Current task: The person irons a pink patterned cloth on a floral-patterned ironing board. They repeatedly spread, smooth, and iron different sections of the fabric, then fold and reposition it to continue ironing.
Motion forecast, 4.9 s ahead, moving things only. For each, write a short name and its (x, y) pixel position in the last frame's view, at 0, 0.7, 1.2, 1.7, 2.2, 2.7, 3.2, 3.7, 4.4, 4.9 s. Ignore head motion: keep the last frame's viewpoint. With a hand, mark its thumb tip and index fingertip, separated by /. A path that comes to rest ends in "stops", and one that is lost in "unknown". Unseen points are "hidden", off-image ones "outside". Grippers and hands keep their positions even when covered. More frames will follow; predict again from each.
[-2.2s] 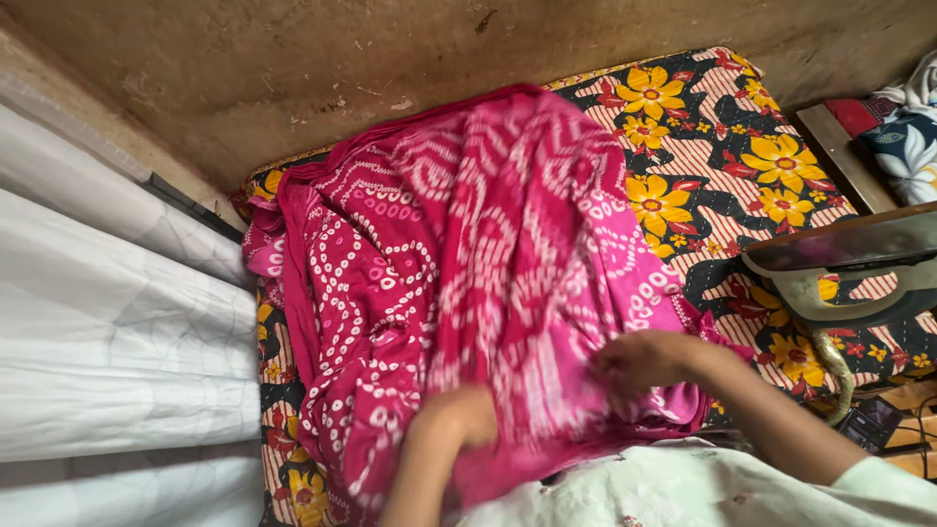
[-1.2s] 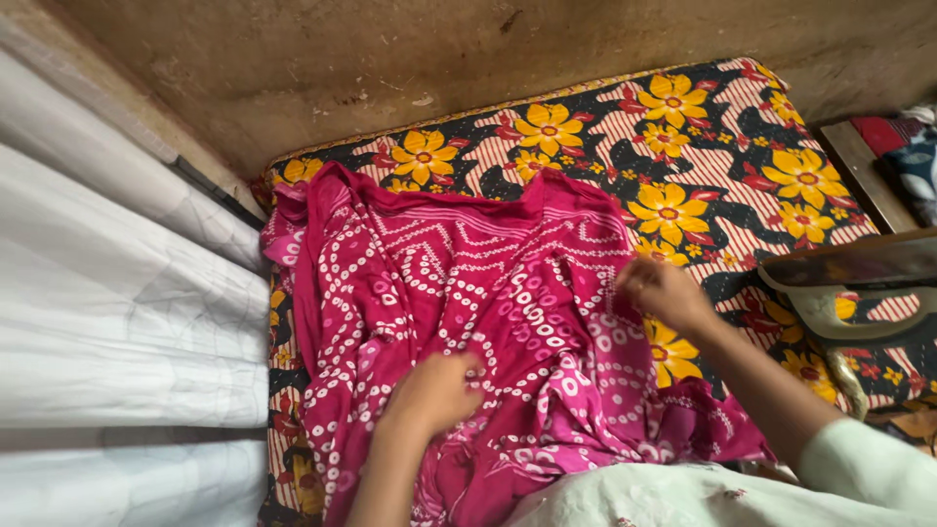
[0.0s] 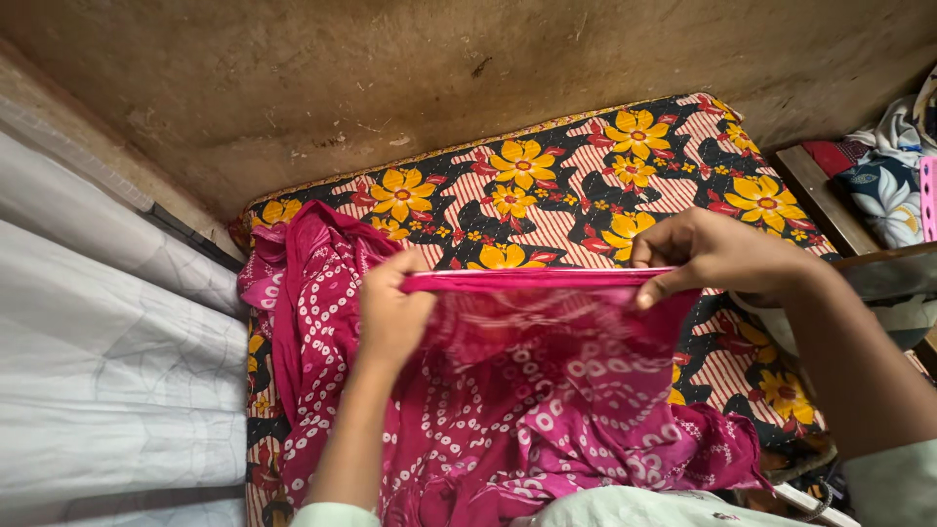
pink patterned cloth: (490, 381) (483, 364) (505, 315) (496, 279) (496, 283) (478, 254) (479, 328) (501, 342) (506, 338) (516, 333)
left hand: (431, 287)/(421, 293) (254, 322)/(256, 322) (296, 253)/(285, 261) (318, 169)/(316, 171) (345, 173)/(336, 169) (466, 321)/(447, 291) (476, 456)/(469, 427) (468, 441)/(461, 439) (517, 460)/(513, 445) (550, 459)/(538, 450)
right hand: (636, 307)/(636, 290) (696, 155)/(687, 169) (723, 109)/(774, 77) (696, 91)/(748, 49) (607, 134)/(642, 105) (586, 280)/(604, 239) (657, 389)/(659, 386) (831, 403)/(808, 393) (755, 433)/(767, 414) (817, 412)/(900, 393)

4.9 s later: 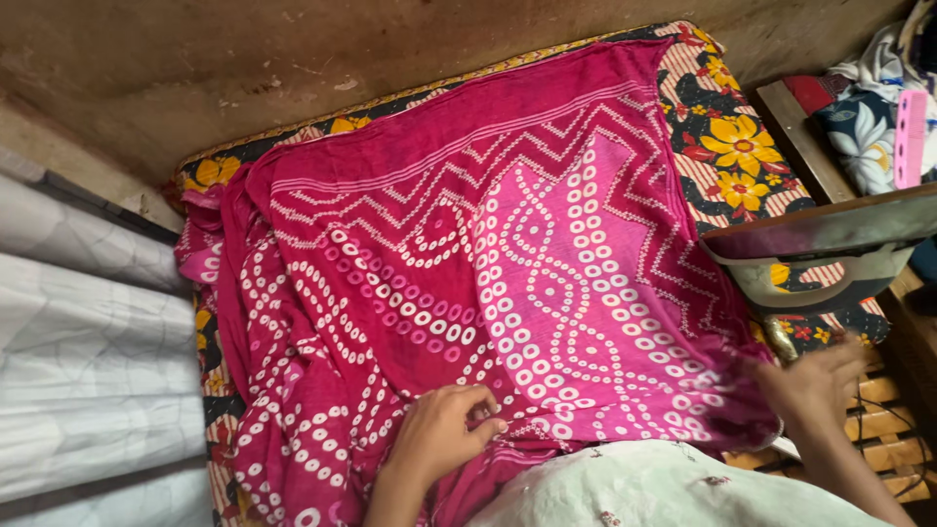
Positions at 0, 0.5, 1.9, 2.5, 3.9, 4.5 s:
white and teal clothes iron: (823, 252) (771, 203) (455, 93) (403, 122) (651, 90) (625, 97)
left hand: (498, 417)/(487, 408) (485, 308)/(470, 282) (310, 121)/(308, 120) (338, 114)/(326, 101) (408, 117)/(388, 97) (395, 121)/(383, 97)
right hand: (756, 358)/(831, 339) (797, 236)/(802, 228) (431, 76)/(441, 47) (375, 104)/(390, 86) outside/(674, 32) (671, 9)/(664, 27)

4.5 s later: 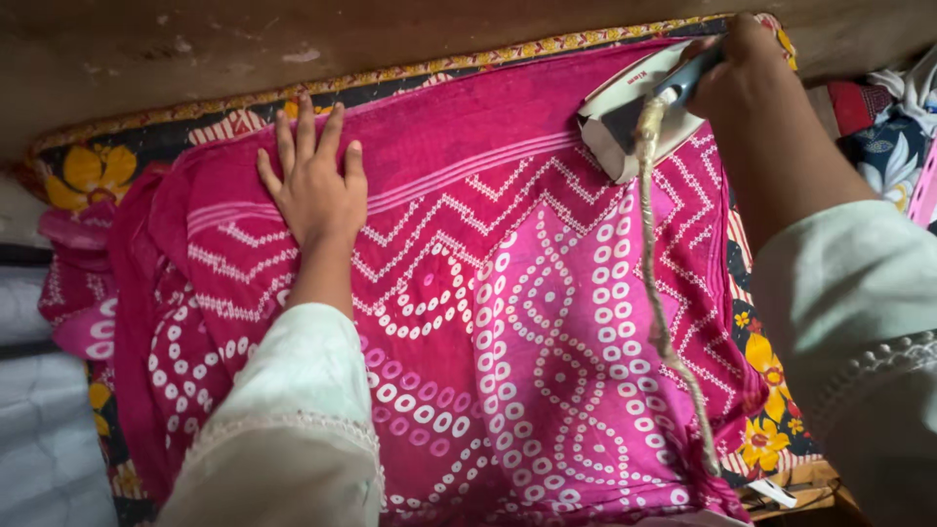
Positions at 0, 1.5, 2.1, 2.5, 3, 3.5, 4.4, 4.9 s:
pink patterned cloth: (439, 307) (439, 307) (439, 307) (439, 307) (439, 307) (439, 307) (460, 325) (452, 368)
white and teal clothes iron: (651, 105) (736, 235) (674, 296) (699, 287) (840, 277) (853, 336) (845, 365) (845, 365)
left hand: (357, 145)/(339, 105) (437, 371)/(394, 328) (369, 429)/(319, 401) (398, 443)/(341, 418) (598, 512)/(583, 451) (596, 499)/(578, 444) (440, 476)/(436, 473) (614, 509)/(605, 488)
right hand: (739, 4)/(723, 27) (744, 172)/(765, 209) (651, 240)/(675, 223) (676, 234)/(704, 227) (907, 244)/(881, 242) (870, 347)/(851, 339) (562, 481)/(568, 416) (766, 403)/(754, 369)

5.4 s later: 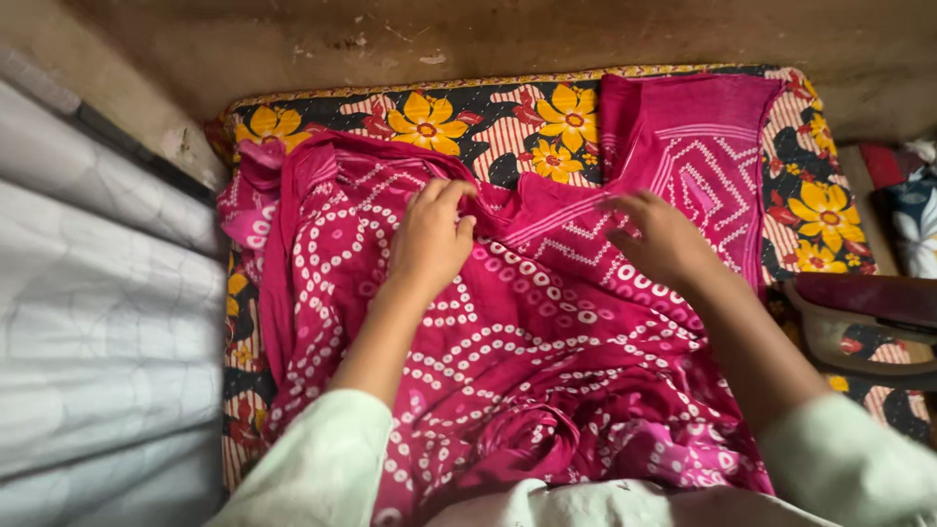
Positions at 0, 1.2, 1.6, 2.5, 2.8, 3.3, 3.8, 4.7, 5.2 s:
pink patterned cloth: (505, 322) (502, 311) (498, 340) (537, 271) (541, 261) (527, 309) (538, 309) (491, 262) (490, 244)
left hand: (472, 226)/(472, 197) (286, 277)/(272, 253) (339, 285)/(334, 271) (211, 144)/(193, 106) (162, 128)/(168, 71) (224, 175)/(214, 179) (100, 273)/(99, 259) (253, 97)/(235, 94) (298, 107)/(281, 81)
right hand: (614, 239)/(608, 209) (649, 126)/(651, 131) (600, 268)/(606, 258) (929, 71)/outside outside (825, 114)/(824, 117) (916, 138)/(926, 120) (671, 66)/(689, 64) (655, 92)/(692, 65)

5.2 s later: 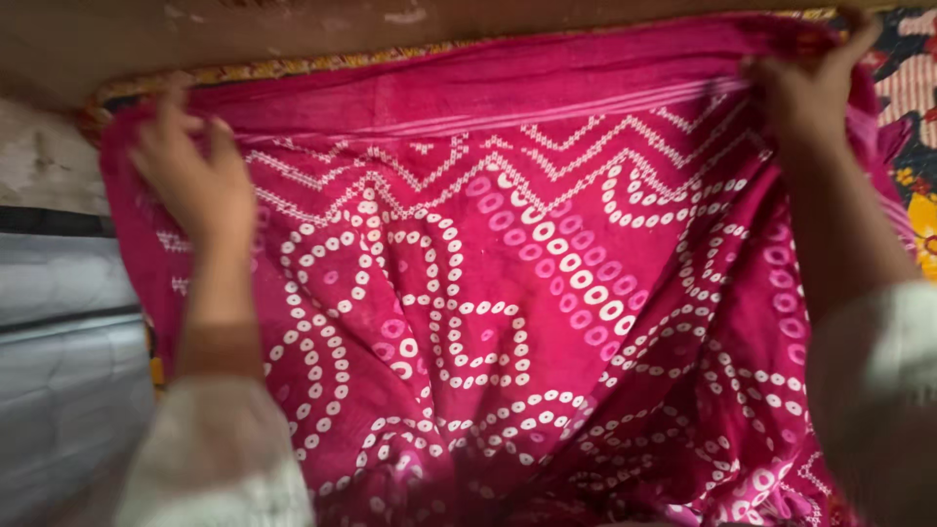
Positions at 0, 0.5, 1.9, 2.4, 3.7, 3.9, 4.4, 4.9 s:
pink patterned cloth: (512, 278) (557, 346) (552, 383) (547, 326) (534, 272) (527, 279) (544, 364) (544, 364)
left hand: (220, 136)/(186, 97) outside/(481, 503) (296, 353)/(284, 313) (232, 203)/(210, 199) (254, 112)/(236, 88) (410, 241)/(365, 208) (376, 359)/(330, 313) (440, 417)/(383, 357)
right hand: (766, 61)/(833, 16) (705, 525)/(721, 456) (763, 255)/(770, 228) (840, 135)/(851, 133) unknown

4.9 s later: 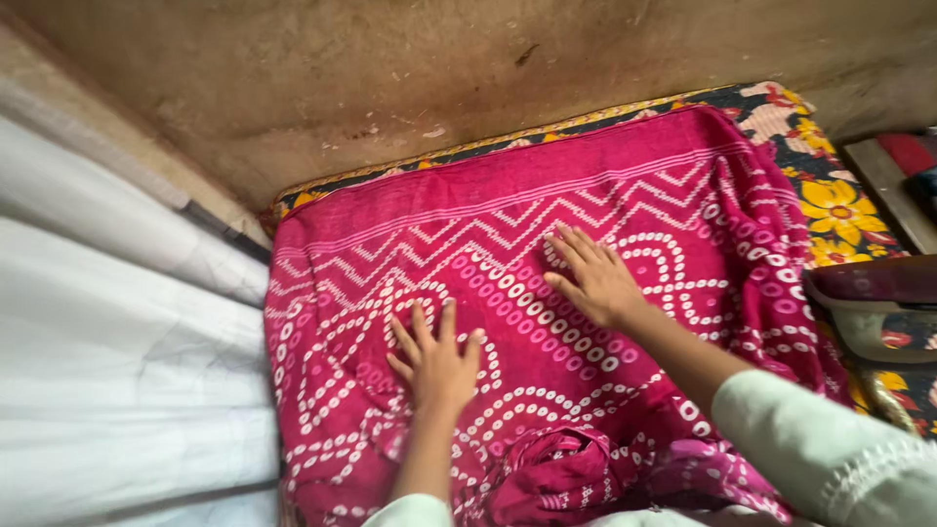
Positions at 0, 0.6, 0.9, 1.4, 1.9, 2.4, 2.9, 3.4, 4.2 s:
white and teal clothes iron: (878, 305) (878, 305) (878, 305) outside (727, 236) (726, 159) (703, 162) (631, 157) (505, 176)
left hand: (477, 331)/(440, 300) (488, 346)/(457, 311) (550, 335)/(521, 303) (727, 388)/(722, 343) (718, 398)/(699, 352) (692, 382)/(662, 339) (696, 379)/(666, 337) (696, 383)/(659, 335) (420, 194)/(400, 166)
right hand: (561, 269)/(571, 230) (618, 335)/(620, 293) (825, 327)/(804, 320) outside (783, 212)/(765, 197) (716, 137)/(759, 126) (697, 139)/(736, 121) (617, 140)/(654, 119) (469, 162)/(510, 144)

